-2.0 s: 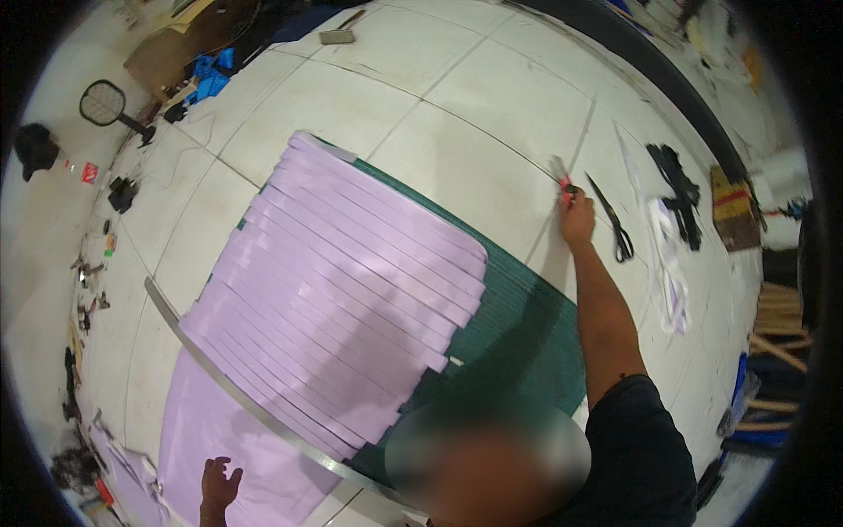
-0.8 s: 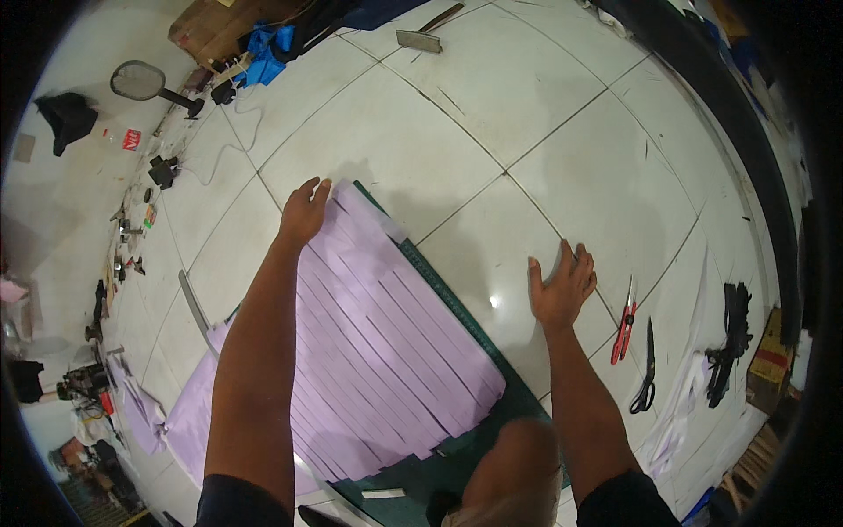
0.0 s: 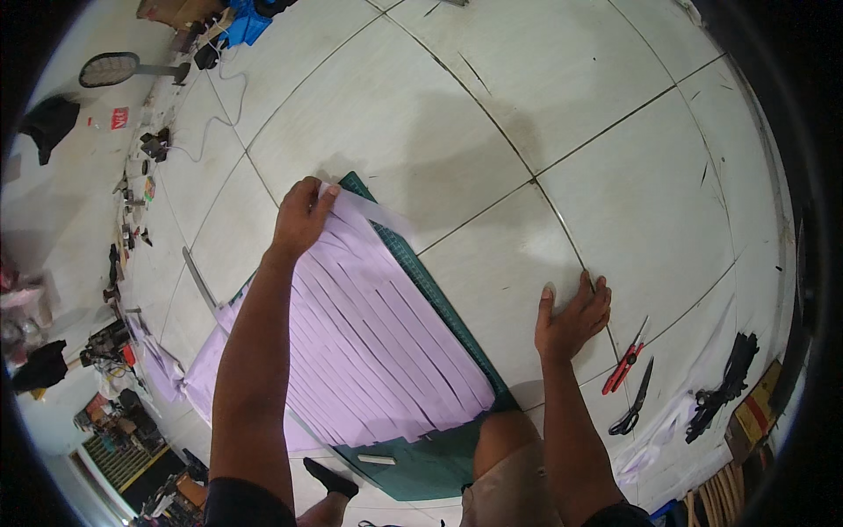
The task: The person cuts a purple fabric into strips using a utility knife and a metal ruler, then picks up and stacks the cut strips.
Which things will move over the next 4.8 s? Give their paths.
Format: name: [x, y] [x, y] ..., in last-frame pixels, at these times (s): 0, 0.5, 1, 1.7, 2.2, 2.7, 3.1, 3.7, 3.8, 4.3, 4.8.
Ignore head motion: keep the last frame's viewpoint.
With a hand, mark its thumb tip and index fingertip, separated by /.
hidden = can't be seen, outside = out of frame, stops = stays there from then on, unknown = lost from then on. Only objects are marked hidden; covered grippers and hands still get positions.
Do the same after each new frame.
bunch of purple fabric strips: [416, 306] [420, 297] [472, 202] [468, 187] stops
bunch of purple fabric strips: [390, 324] [390, 324] [390, 324] [390, 324] [382, 327] [389, 297] [414, 188] [411, 168] stops
left hand: [334, 192]/[321, 191] [375, 169]/[354, 162] [477, 44]/[451, 35] [299, 194]/[293, 196] [325, 215]/[312, 216] [351, 179]/[331, 171] [425, 49]/[400, 42] [417, 26]/[393, 13] [371, 50]/[353, 48] [288, 238]/[283, 236] [314, 233]/[302, 227]

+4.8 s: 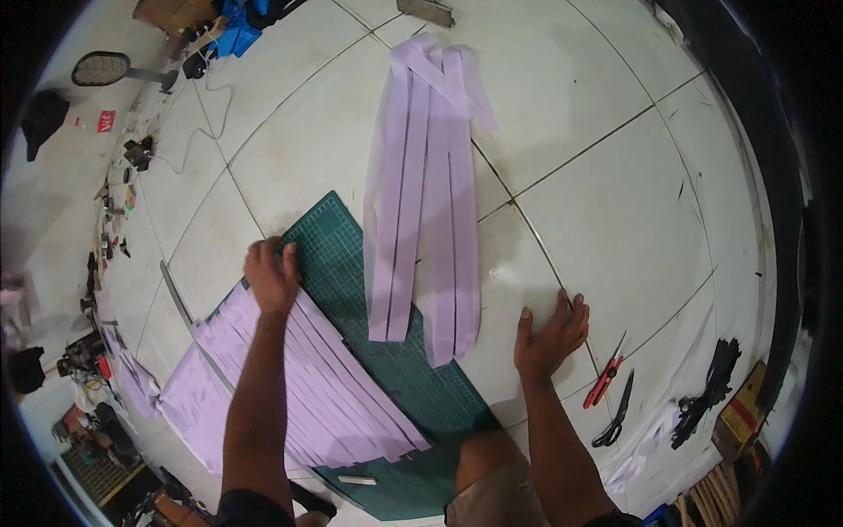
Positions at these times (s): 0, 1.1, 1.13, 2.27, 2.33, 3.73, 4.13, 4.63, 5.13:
bunch of purple fabric strips: [452, 208] [509, 164] [510, 164] [503, 170] stops
bunch of purple fabric strips: [398, 195] [475, 174] [478, 175] [476, 197] stops
bunch of purple fabric strips: [350, 372] [350, 372] [350, 372] [350, 372] [350, 372] [350, 372] [350, 372] [341, 354] [452, 213]
left hand: [296, 250]/[283, 243] [535, 245]/[497, 228] [542, 243]/[503, 225] [275, 431]/[265, 418] [281, 424]/[271, 412] [308, 437]/[290, 419] [345, 429]/[328, 414] [365, 418]/[355, 410] [401, 379]/[391, 367]
right hand: [528, 313]/[566, 294] [556, 338]/[578, 321] [556, 338]/[576, 321] [559, 326]/[574, 310] [561, 323]/[577, 306] [397, 281]/[395, 263] [277, 274]/[268, 246] [282, 262]/[278, 243] [503, 63]/[515, 55]

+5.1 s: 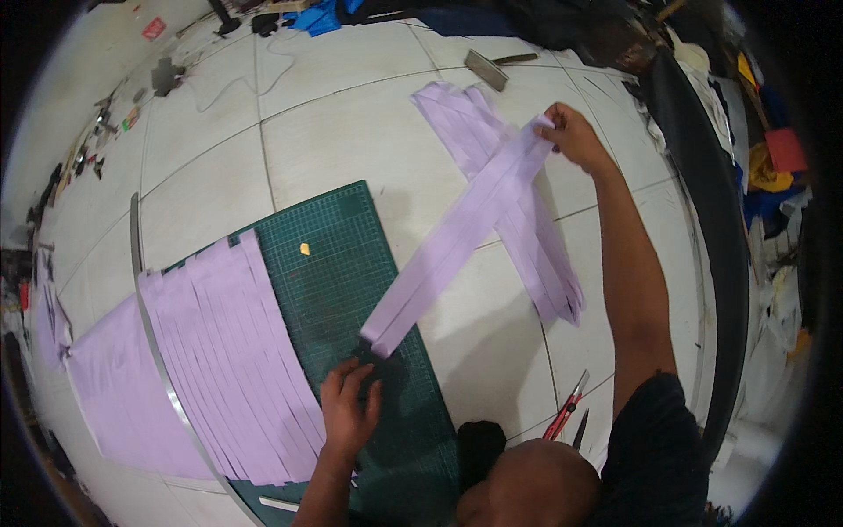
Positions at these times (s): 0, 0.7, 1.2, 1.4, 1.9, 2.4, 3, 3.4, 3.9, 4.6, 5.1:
bunch of purple fabric strips: [458, 237] [477, 225] [477, 225] [477, 225] [477, 225] [477, 225] [532, 218] [525, 218] stops
bunch of purple fabric strips: [274, 356] [274, 356] [283, 338] [323, 286] [435, 212] [451, 214] [498, 214] stops
bunch of purple fabric strips: [241, 366] [241, 366] [241, 366] [241, 366] [241, 366] [241, 366] [241, 366] [241, 366] [241, 366] [245, 360] [328, 285]
left hand: [374, 387]/[367, 370] [369, 400]/[359, 384] [332, 404]/[324, 393] [321, 388]/[305, 373] [372, 315]/[342, 292] [409, 307]/[387, 283] [468, 337]/[446, 308] [395, 331]/[380, 309] [303, 418]/[271, 409] [286, 437]/[268, 430] [324, 372]/[285, 355]
right hand: [535, 130]/[545, 126] [254, 242]/[254, 216] [250, 257]/[250, 240] [327, 193]/[337, 180] [511, 113]/[522, 108] [438, 185]/[437, 162] [475, 255]/[475, 243] [479, 255]/[473, 234] [221, 261]/[224, 237] [212, 262]/[217, 247] [349, 174]/[362, 160]

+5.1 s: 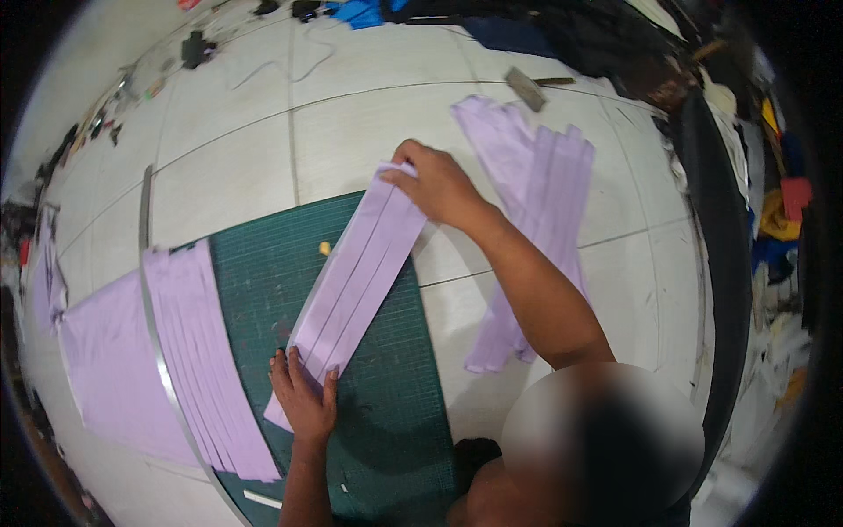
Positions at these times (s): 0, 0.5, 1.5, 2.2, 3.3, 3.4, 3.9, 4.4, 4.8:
bunch of purple fabric strips: [353, 287] [520, 215] [519, 222] [519, 222] [519, 222] [519, 222] hidden hidden hidden
bunch of purple fabric strips: [213, 366] [213, 366] [213, 366] [213, 366] [288, 314] [324, 290] [503, 238] [531, 229] [531, 243]
left hand: [331, 372]/[293, 350] [445, 307]/[424, 269] [395, 348]/[374, 320] [290, 434]/[263, 431] [271, 356]/[242, 343] [291, 353]/[263, 340] [378, 342]/[359, 322] [471, 349]/[455, 320] [488, 349]/[463, 317]
right hand: [389, 175]/[403, 163] [592, 124]/[601, 123] [384, 194]/[390, 181] [192, 253]/[202, 227] [305, 197]/[330, 183] [368, 166]/[395, 156] [582, 131]/[598, 134] [581, 125]/[593, 121] [498, 183]/[500, 160]

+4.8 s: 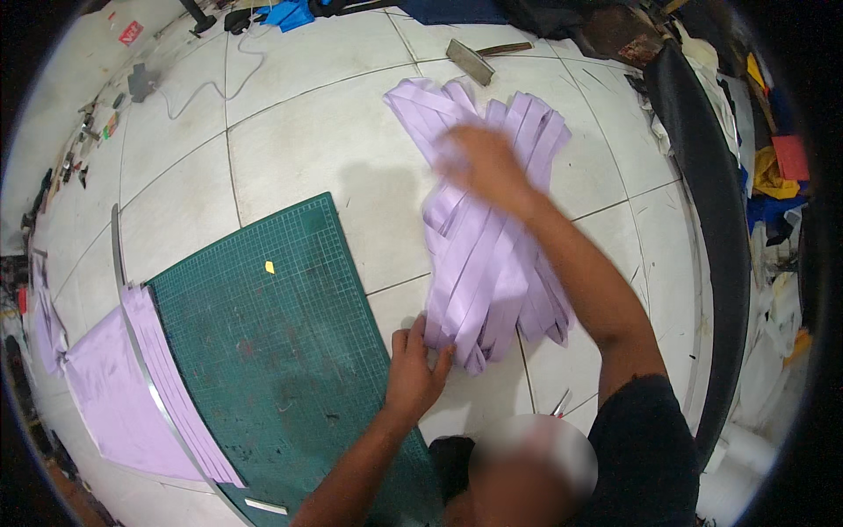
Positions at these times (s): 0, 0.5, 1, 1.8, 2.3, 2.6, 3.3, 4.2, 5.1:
bunch of purple fabric strips: [481, 235] [511, 227] [495, 198] [495, 198] [495, 198] [495, 198] [495, 198] hidden hidden
bunch of purple fabric strips: [170, 393] [170, 393] [170, 393] [170, 393] [167, 397] [166, 402] [192, 398] [476, 317] [496, 221]
left hand: [451, 349]/[421, 317] [485, 361]/[453, 328] [289, 373]/[261, 358] [225, 420]/[203, 431] [226, 422]/[206, 433] [224, 424]/[205, 434] [229, 431]/[205, 430] [377, 375]/[353, 353] [425, 329]/[407, 296]
right hand: [441, 170]/[442, 144] [449, 294]/[454, 276] [432, 291]/[438, 259] [142, 287]/[151, 264] [148, 291]/[151, 270] [148, 294]/[151, 273] [216, 265]/[231, 247] [537, 116]/[564, 111] [540, 108]/[555, 99]

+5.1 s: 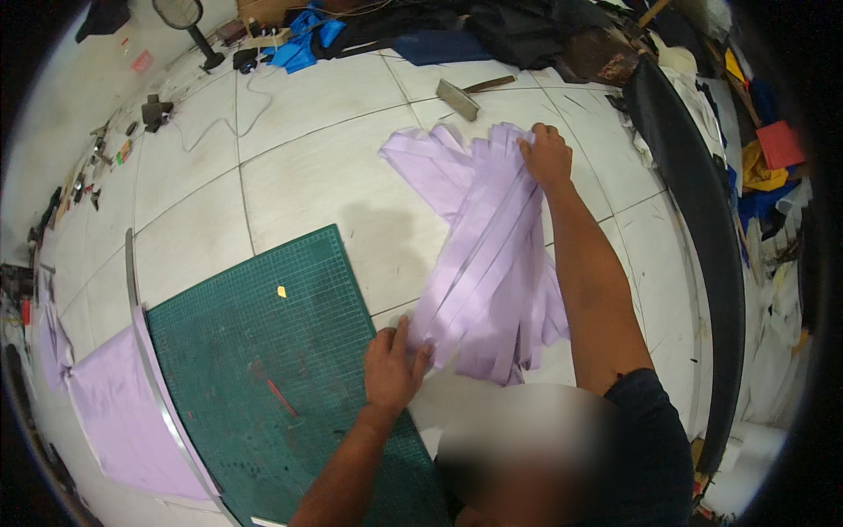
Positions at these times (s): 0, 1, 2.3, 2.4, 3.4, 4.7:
bunch of purple fabric strips: [478, 244] [230, 384] stops
single purple fabric strip: [165, 404] [165, 404] [170, 420] [177, 423] [493, 244] [359, 438]
left hand: [423, 348]/[406, 318] [192, 446]/[181, 444] [191, 452]/[185, 449] [190, 452]/[184, 450] [215, 510]/[201, 504] [290, 511]/[277, 504]
right hand: [522, 141]/[536, 131] [192, 312]/[196, 292] [222, 318]/[232, 307] [235, 325]/[246, 314] [572, 129]/[585, 118] [318, 492]/[285, 481]

